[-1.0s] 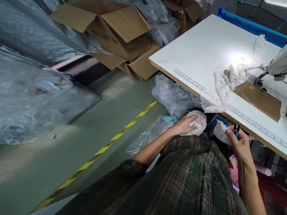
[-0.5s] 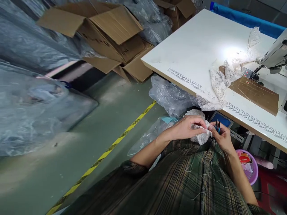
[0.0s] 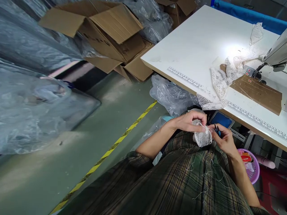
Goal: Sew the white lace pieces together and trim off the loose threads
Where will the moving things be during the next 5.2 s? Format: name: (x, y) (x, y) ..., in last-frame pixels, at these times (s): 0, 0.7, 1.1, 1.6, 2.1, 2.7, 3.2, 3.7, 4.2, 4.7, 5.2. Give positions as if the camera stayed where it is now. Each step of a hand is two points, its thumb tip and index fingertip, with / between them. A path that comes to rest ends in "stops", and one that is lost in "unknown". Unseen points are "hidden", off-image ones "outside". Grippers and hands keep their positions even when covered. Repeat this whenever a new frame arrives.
blue-handled thread snips: (217, 130) (217, 129) (211, 128) (221, 127) (214, 131) (212, 132) (208, 127) (212, 123) (216, 119) (218, 122) (215, 116)
small white lace piece: (202, 136) (202, 128) (199, 128) (194, 123) (192, 122) (200, 137) (197, 124) (194, 125) (195, 121) stops
long white lace strip: (226, 75) (226, 75) (226, 75) (226, 75) (221, 74) (231, 67) stops
left hand: (208, 133)/(201, 129) (206, 125)/(201, 122) (201, 123)/(201, 117) (208, 113)/(200, 108) (190, 133)/(184, 140) (208, 130)/(208, 129) (203, 125)/(203, 125) (201, 125)/(200, 126) (201, 125)/(200, 127) (200, 114)/(198, 116) (197, 115)/(197, 114)
right hand: (208, 130)/(204, 131) (210, 127)/(210, 127) (203, 127)/(203, 126) (214, 120)/(216, 128) (202, 127)/(203, 137) (202, 132)/(209, 141) (208, 121)/(205, 132) (205, 121)/(203, 129) (208, 115)/(210, 112) (211, 116)/(209, 115) (205, 112)/(206, 117)

